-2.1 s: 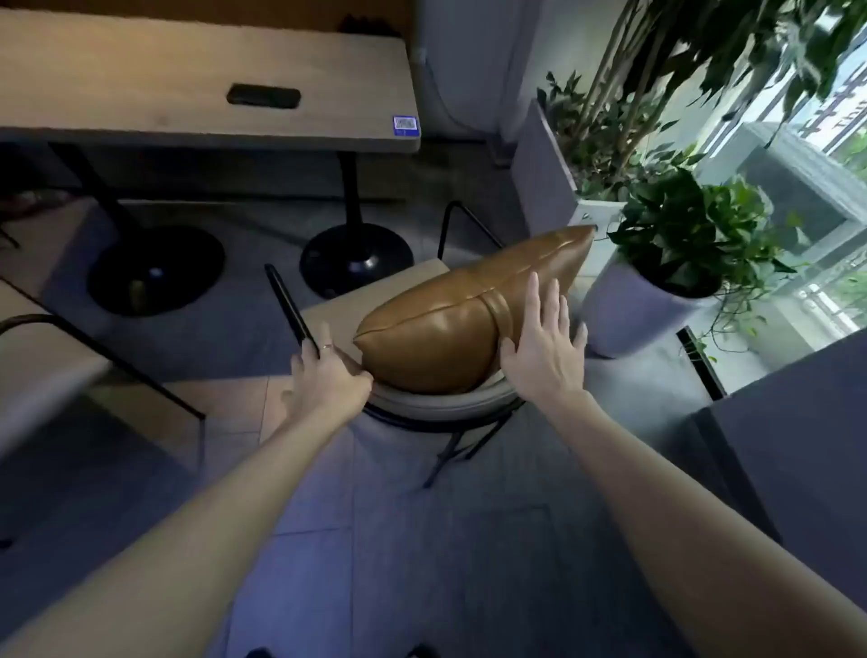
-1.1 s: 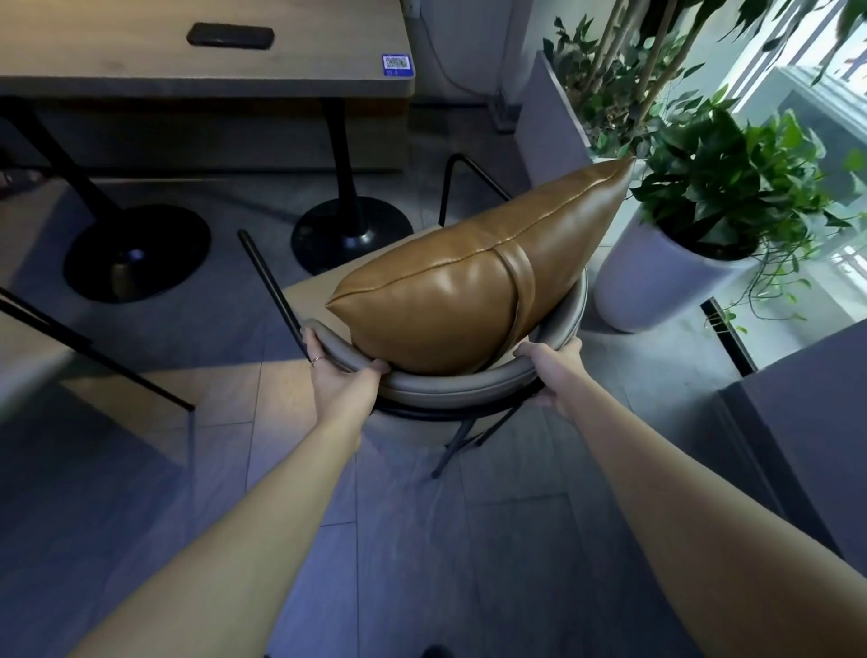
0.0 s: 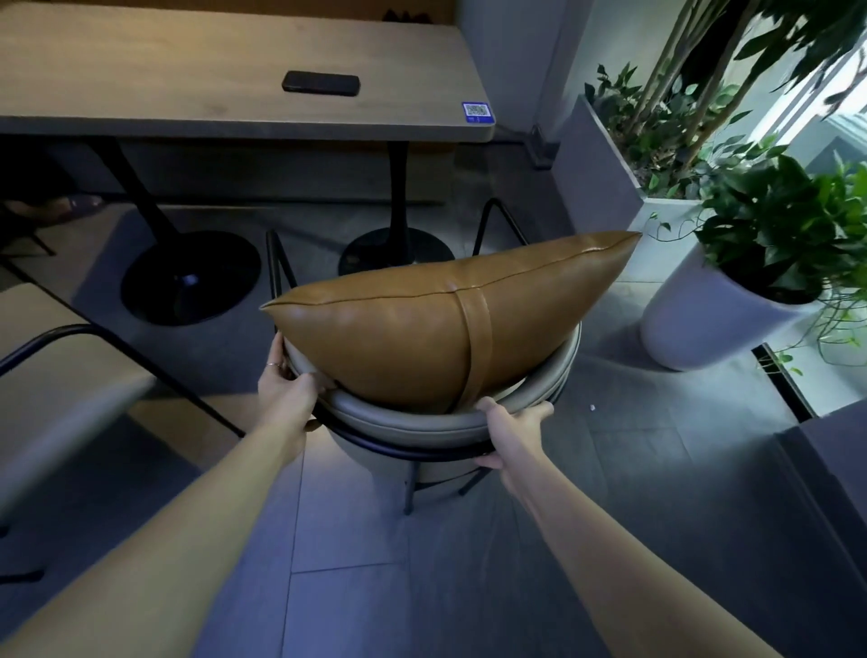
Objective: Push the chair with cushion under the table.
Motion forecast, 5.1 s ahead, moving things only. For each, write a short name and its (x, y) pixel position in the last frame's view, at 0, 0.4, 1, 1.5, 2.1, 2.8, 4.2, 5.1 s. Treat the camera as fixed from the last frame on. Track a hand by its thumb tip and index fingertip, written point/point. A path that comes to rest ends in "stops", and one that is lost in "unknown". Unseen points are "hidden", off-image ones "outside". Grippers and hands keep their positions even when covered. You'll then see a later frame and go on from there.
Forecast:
grey armchair with brown leather cushion: (423, 377) (382, 345) (372, 321) (384, 319) (391, 284) (388, 263) (375, 270) (375, 273)
left hand: (334, 384)/(296, 327) (283, 340)/(255, 287) (276, 294)/(237, 262) (351, 342)/(295, 344) (347, 291)/(314, 276) (345, 252)/(302, 247) (492, 192)/(477, 135) (494, 187)/(475, 138)
right hand: (479, 405)/(521, 398) (425, 366)/(469, 365) (401, 331)/(460, 344) (455, 313)/(506, 315) (442, 279)/(485, 280) (436, 254)/(478, 256) (455, 252)/(493, 240) (459, 253)/(493, 234)

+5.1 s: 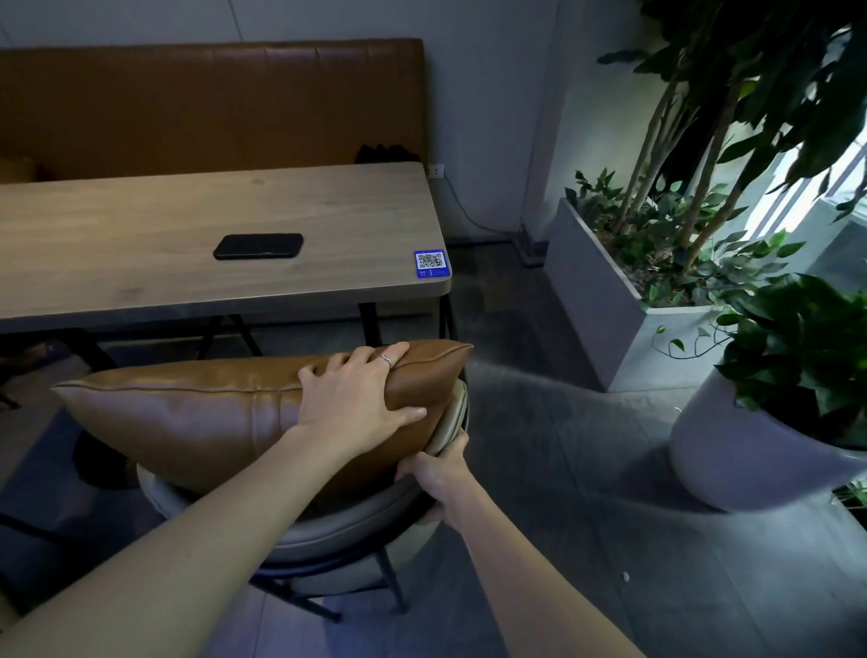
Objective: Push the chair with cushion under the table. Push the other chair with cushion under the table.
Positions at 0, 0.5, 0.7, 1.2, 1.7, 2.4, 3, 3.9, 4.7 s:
grey armchair with brown leather cushion: (305, 478) (305, 480) (304, 480) (314, 485) (321, 482) (136, 527) stops
left hand: (428, 399)/(403, 331) (437, 400)/(411, 330) (437, 401)/(410, 330) (429, 415)/(407, 329) (263, 370)/(243, 287) unknown
right hand: (396, 475)/(450, 423) (402, 476)/(454, 427) (402, 477)/(456, 430) (392, 468)/(455, 434) (406, 382)/(422, 367) unknown

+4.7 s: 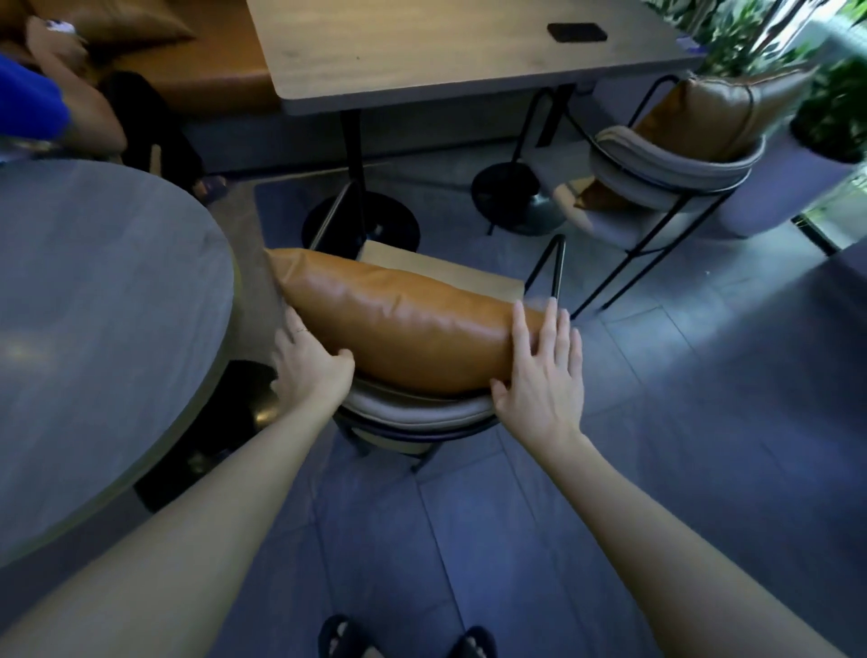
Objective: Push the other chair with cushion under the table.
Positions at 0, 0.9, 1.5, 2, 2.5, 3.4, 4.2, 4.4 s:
grey armchair with brown leather cushion: (420, 369) (420, 364) (417, 339) (426, 331) (440, 308) (432, 267) (445, 253) (446, 252)
left hand: (343, 349)/(288, 306) (326, 365)/(288, 343) (355, 358)/(303, 350) (355, 336)/(295, 306) (379, 301)/(326, 283) (357, 250)/(322, 242) (372, 234)/(332, 228) (373, 233)/(331, 229)
right hand: (495, 386)/(524, 305) (462, 398)/(517, 378) (485, 351)/(514, 333) (480, 347)/(519, 326) (499, 304)/(522, 291) (441, 274)/(457, 281) (438, 267)/(439, 255) (439, 268)/(440, 260)

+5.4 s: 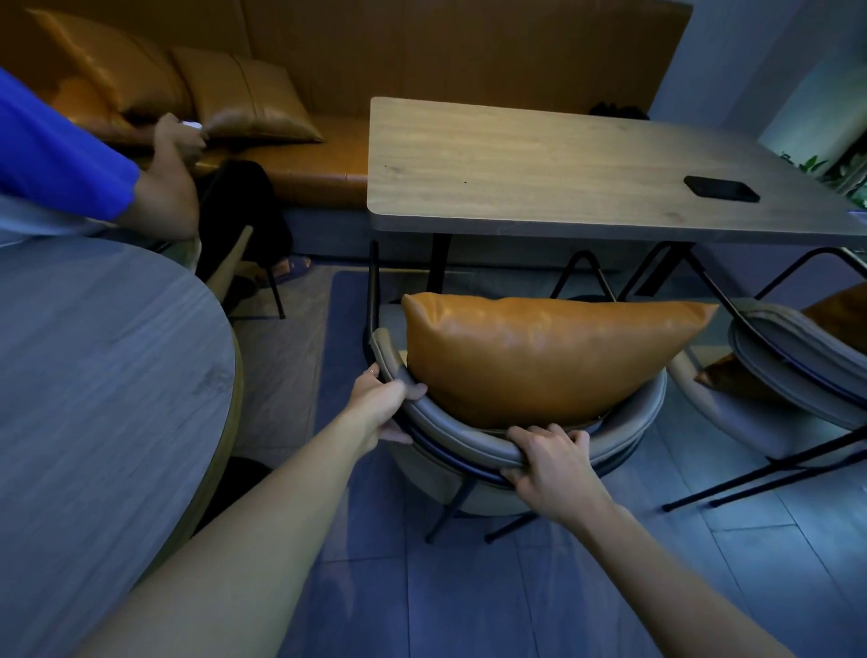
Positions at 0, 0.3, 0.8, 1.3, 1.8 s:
left hand: (427, 392)/(395, 371) (424, 396)/(396, 373) (426, 394)/(371, 371) (422, 397)/(373, 375) (423, 398)/(367, 377)
right hand: (502, 462)/(507, 447) (486, 504)/(497, 457) (476, 485)/(492, 451) (474, 477)/(490, 451) (475, 471)/(490, 450)

